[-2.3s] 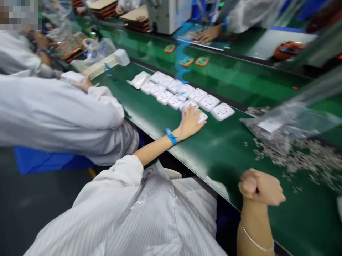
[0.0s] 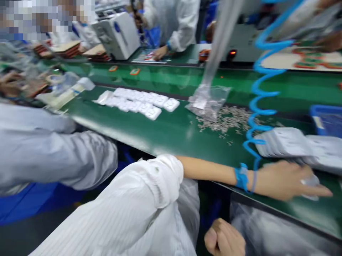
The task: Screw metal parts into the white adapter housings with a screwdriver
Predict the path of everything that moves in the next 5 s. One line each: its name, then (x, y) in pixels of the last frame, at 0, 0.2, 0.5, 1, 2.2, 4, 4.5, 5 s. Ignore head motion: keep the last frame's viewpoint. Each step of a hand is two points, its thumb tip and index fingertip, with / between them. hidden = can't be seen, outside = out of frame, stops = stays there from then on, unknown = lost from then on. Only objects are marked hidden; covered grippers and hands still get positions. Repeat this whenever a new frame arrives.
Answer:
black screwdriver: hidden hidden hidden hidden hidden (169, 103) (164, 107) (176, 111)
white adapter housing: (310, 186) (278, 172) (232, 151) (187, 130) (175, 140) (173, 137) stops

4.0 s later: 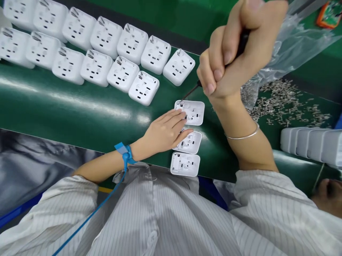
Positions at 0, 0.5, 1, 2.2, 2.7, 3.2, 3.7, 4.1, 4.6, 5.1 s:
black screwdriver: (199, 85) (184, 98) (228, 121) (202, 205) (193, 173) (210, 177) (228, 181) (216, 165) (215, 162) (217, 165)
white adapter housing: (190, 112) (189, 112) (189, 118) (190, 119) (190, 119) (190, 119) (190, 119) (190, 119) (190, 119) (157, 129)
white adapter housing: (188, 141) (188, 141) (188, 141) (187, 143) (185, 137) (189, 136) (170, 132) (35, 103) (38, 111) (38, 111)
white adapter housing: (185, 164) (185, 164) (185, 164) (185, 167) (186, 164) (185, 169) (169, 166) (2, 103) outside outside
left hand: (190, 133)/(188, 121) (190, 132)/(188, 121) (185, 132)/(186, 117) (183, 169)/(193, 147) (186, 167)/(187, 147) (183, 154)/(196, 142) (163, 144)/(162, 139) (27, 98)/(24, 98) (114, 108)/(82, 71) (163, 134)/(157, 124)

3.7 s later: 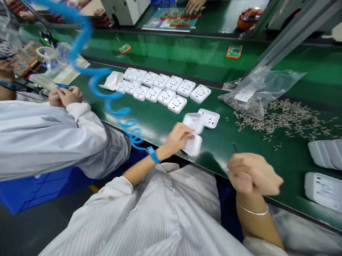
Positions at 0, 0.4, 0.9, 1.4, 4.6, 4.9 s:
black screwdriver: (235, 149) (230, 153) (230, 152) (232, 154) (249, 175) (236, 150)
white adapter housing: (209, 118) (209, 118) (209, 118) (184, 122) (117, 84) (117, 84)
white adapter housing: (194, 123) (122, 107) (135, 104) stops
white adapter housing: (192, 144) (111, 105) (125, 99) stops
white adapter housing: (324, 191) (324, 191) (324, 191) (324, 191) (207, 146) (210, 143)
left hand: (188, 134)/(187, 133) (118, 105)/(117, 105) (163, 108)/(154, 91) (188, 130)/(186, 121) (208, 143)/(216, 130) (205, 134)/(210, 133)
right hand: (234, 173)/(237, 182) (207, 158)/(213, 170) (204, 157)/(210, 167) (207, 160)/(212, 170) (228, 197)/(231, 207) unknown

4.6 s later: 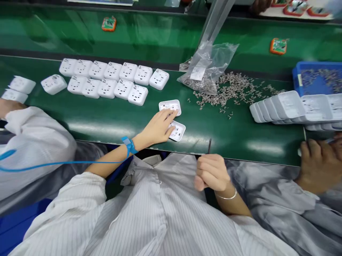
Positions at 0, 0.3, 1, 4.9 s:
black screwdriver: (209, 148) (196, 129) (165, 86) (258, 163)
white adapter housing: (170, 108) (172, 109) (173, 109) (79, 103)
left hand: (176, 128)/(180, 113) (172, 119)/(177, 117) (172, 118)/(176, 114) (194, 149)/(208, 149)

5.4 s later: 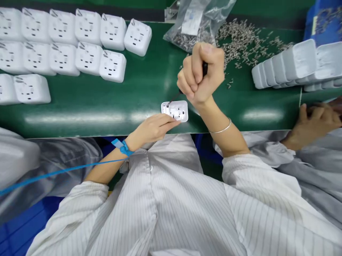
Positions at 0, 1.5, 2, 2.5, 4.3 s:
black screwdriver: (180, 92) (167, 136) (221, 142) (272, 149) (165, 133)
white adapter housing: (175, 112) hidden hidden hidden (45, 94)
white adapter housing: hidden (253, 109) (253, 109) (216, 112) (59, 114)
right hand: (198, 40)/(195, 71) (174, 180)/(182, 176) unknown

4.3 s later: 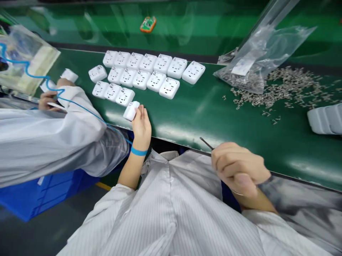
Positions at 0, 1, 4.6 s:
black screwdriver: (207, 144) (339, 200) (189, 84)
white adapter housing: (131, 110) (139, 99) (139, 99)
white adapter housing: hidden outside (195, 104)
left hand: (137, 109)/(140, 104) outside (190, 118)/(197, 112)
right hand: (232, 178)/(228, 182) (332, 238)/(323, 233) (193, 57)/(203, 80)

